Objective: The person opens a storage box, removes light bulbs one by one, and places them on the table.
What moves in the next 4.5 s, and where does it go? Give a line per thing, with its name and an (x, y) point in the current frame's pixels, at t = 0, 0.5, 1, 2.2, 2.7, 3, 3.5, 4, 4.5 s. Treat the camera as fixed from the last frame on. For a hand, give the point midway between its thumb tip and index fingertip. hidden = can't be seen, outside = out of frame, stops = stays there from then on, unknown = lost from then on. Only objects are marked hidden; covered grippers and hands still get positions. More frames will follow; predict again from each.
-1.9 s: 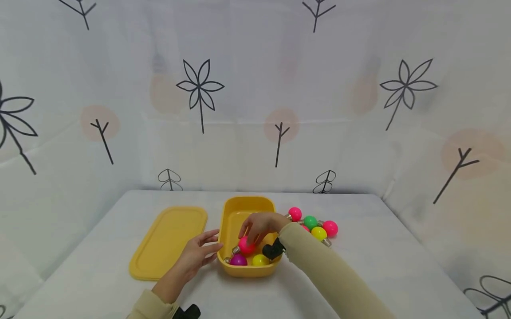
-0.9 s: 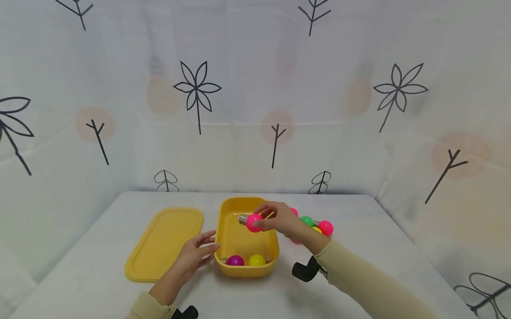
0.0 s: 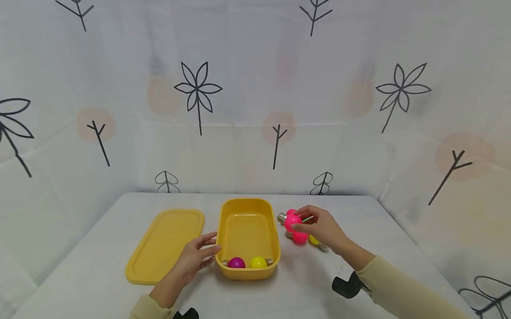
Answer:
pink light bulb: (293, 223) (304, 235) (306, 244) (307, 249) stops
right hand: (300, 222) (312, 232) (315, 244) (318, 240) (313, 231) (306, 227) (294, 223) (281, 217) (266, 215)

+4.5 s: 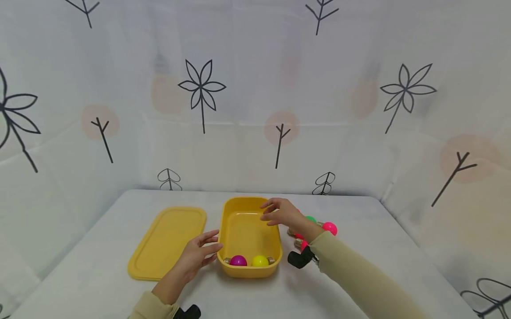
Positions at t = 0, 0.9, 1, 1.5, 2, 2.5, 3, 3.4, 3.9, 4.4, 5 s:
purple light bulb: (238, 261) (238, 261) (238, 261) (238, 261) (236, 262) (237, 259) (242, 255) (252, 252) (265, 242) (279, 235) (288, 236)
right hand: (268, 214) (238, 232) (237, 237) (241, 256) (243, 264) (244, 261) (248, 256) (257, 251) (271, 241) (285, 234) (296, 235)

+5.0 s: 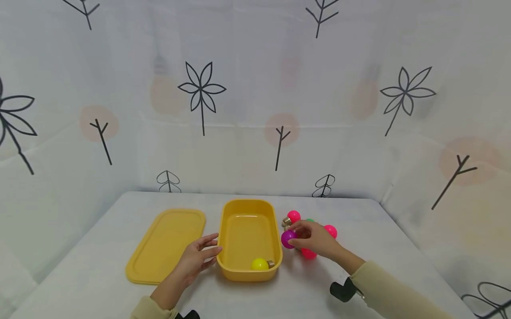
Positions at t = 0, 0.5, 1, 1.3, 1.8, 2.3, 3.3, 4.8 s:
yellow light bulb: (259, 265) (259, 265) (259, 265) (259, 265) (259, 265) (259, 265) (259, 264) (265, 253)
right hand: (296, 238) (298, 241) (294, 244) (295, 243) (294, 233) (285, 229) (263, 259) (271, 255)

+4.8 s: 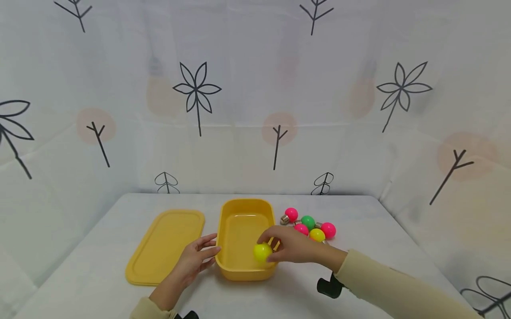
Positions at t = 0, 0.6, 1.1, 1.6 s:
yellow light bulb: (263, 253) (291, 243) (315, 242) (335, 242)
right hand: (269, 254) (297, 244) (324, 244) (345, 243)

